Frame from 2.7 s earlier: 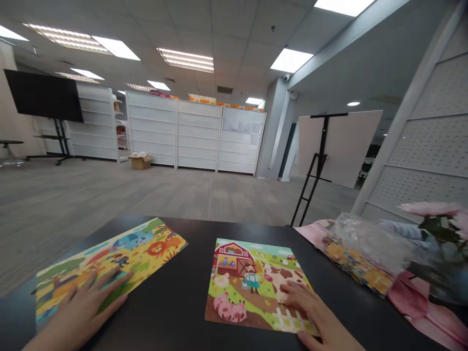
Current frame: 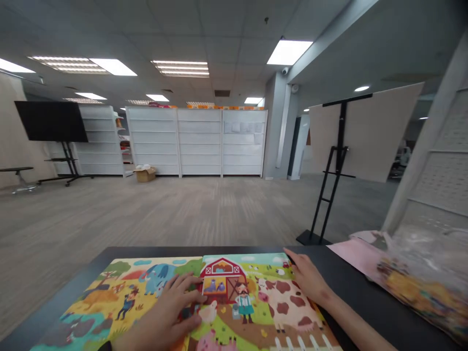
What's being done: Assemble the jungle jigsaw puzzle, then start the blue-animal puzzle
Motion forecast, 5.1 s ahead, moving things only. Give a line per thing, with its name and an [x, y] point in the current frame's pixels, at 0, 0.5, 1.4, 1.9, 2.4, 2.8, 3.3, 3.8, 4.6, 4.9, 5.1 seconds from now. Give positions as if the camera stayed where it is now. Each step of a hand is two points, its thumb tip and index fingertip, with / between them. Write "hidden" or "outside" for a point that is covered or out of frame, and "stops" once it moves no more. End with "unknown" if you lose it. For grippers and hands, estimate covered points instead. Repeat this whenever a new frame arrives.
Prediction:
farm jigsaw puzzle with red barn: [247, 304] [254, 329] outside outside stops
stack of farm jigsaw pieces: hidden hidden [200, 278] [196, 273] [201, 294] [196, 291] [190, 278] [191, 292] [238, 324] [216, 295] [229, 315]
left hand: [201, 319]/[209, 304] [210, 286]/[214, 267] [205, 276]/[209, 270] [200, 267]/[199, 256] [207, 300]/[212, 291] [200, 301]/[208, 282] [203, 281]/[202, 268] [198, 265]/[193, 260] [241, 316]/[234, 301] [221, 288]/[212, 275] [230, 297]/[227, 290]
right hand: [295, 267]/[284, 251] [300, 281]/[289, 266] [292, 277]/[286, 267] [293, 270]/[288, 261] [299, 273]/[289, 262] [279, 286]/[272, 268] [277, 280]/[275, 263] [263, 308]/[258, 285] [252, 341]/[245, 332] outside outside/[252, 329]

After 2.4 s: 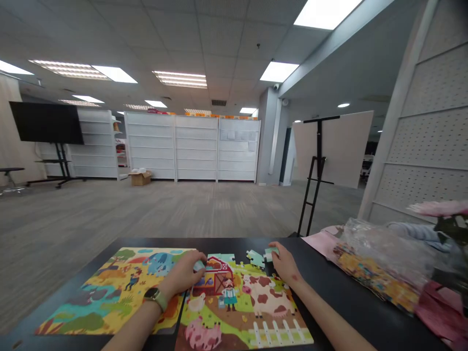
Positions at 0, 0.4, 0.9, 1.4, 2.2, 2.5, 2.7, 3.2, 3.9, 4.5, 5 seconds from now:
stack of farm jigsaw pieces: [199, 265] [195, 263] [192, 251] [192, 262] [226, 278] [211, 260] [219, 272] [226, 275] [208, 254] [227, 275] [222, 279]
left hand: [204, 269]/[207, 264] [199, 270]/[204, 258] [202, 252]/[200, 245] [198, 243]/[194, 242] [227, 270]/[223, 266] [214, 253]/[208, 249] [221, 260]/[219, 259] [227, 273]/[232, 261] [206, 258]/[207, 244] [233, 277]/[233, 264] [228, 276]/[229, 263]
right hand: [273, 252]/[267, 245] [258, 262]/[254, 250] [255, 254]/[256, 244] [244, 271]/[242, 258] [234, 288]/[230, 283] [234, 294]/[233, 294] [231, 292]/[235, 282] [236, 276]/[237, 265] [232, 296]/[227, 279] [228, 299]/[229, 285] [282, 299]/[275, 283]

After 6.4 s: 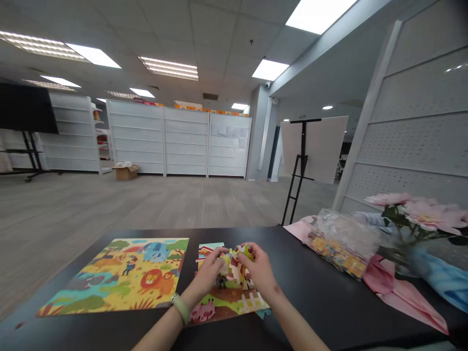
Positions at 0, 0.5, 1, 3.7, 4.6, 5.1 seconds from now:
stack of farm jigsaw pieces: [228, 267] [208, 295] [207, 297] [210, 318] [220, 300] [212, 311]
left hand: [226, 263]/[230, 253] [211, 290]/[209, 270] [212, 294]/[207, 278] [213, 312]/[218, 291] unknown
right hand: [238, 252]/[241, 249] [254, 284]/[249, 282] [264, 267]/[267, 254] [265, 313]/[264, 291] [250, 307]/[242, 301] [232, 323]/[226, 311]

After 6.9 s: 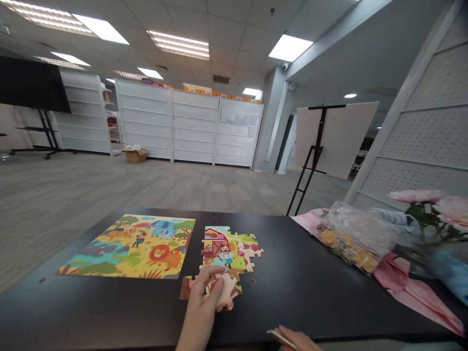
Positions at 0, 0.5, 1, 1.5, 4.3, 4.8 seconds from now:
farm jigsaw puzzle with red barn: [229, 253] [226, 253] [245, 265] [251, 257] hidden [255, 280]
stack of farm jigsaw pieces: [222, 290] [168, 275] [185, 289] [192, 294] [211, 291] [216, 290]
left hand: [224, 276]/[224, 271] [168, 265]/[161, 255] [188, 276]/[183, 266] [196, 281]/[194, 271] [214, 274]/[210, 262] [217, 277]/[216, 264]

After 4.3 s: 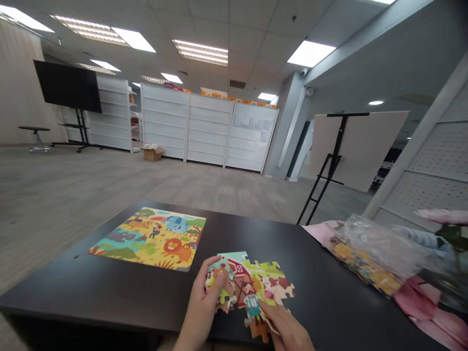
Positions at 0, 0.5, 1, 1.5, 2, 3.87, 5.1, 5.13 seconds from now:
farm jigsaw puzzle with red barn: hidden [265, 284] [264, 281] [264, 279] [261, 276] [243, 284] stops
stack of farm jigsaw pieces: [222, 288] [226, 288] [220, 287] [219, 284] [222, 285] [211, 283] [206, 282] [205, 282]
left hand: [226, 272]/[221, 260] [228, 275]/[226, 263] [221, 273]/[219, 266] [219, 270]/[222, 261] [224, 271]/[221, 263] [215, 276]/[211, 262] unknown

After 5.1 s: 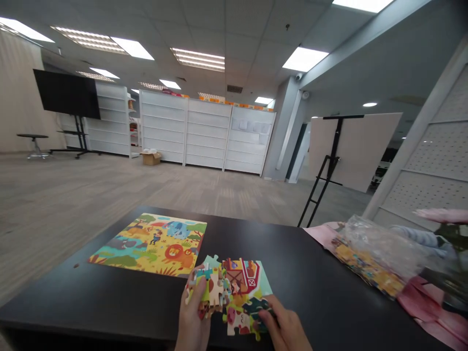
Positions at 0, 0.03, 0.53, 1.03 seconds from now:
farm jigsaw puzzle with red barn: [246, 291] [246, 291] [251, 303] [251, 300]
stack of farm jigsaw pieces: [209, 288] [209, 288] [208, 288] [219, 287]
right hand: [263, 313]/[256, 311] [263, 311]/[256, 309] [247, 346]/[240, 340] [264, 273]/[258, 269]

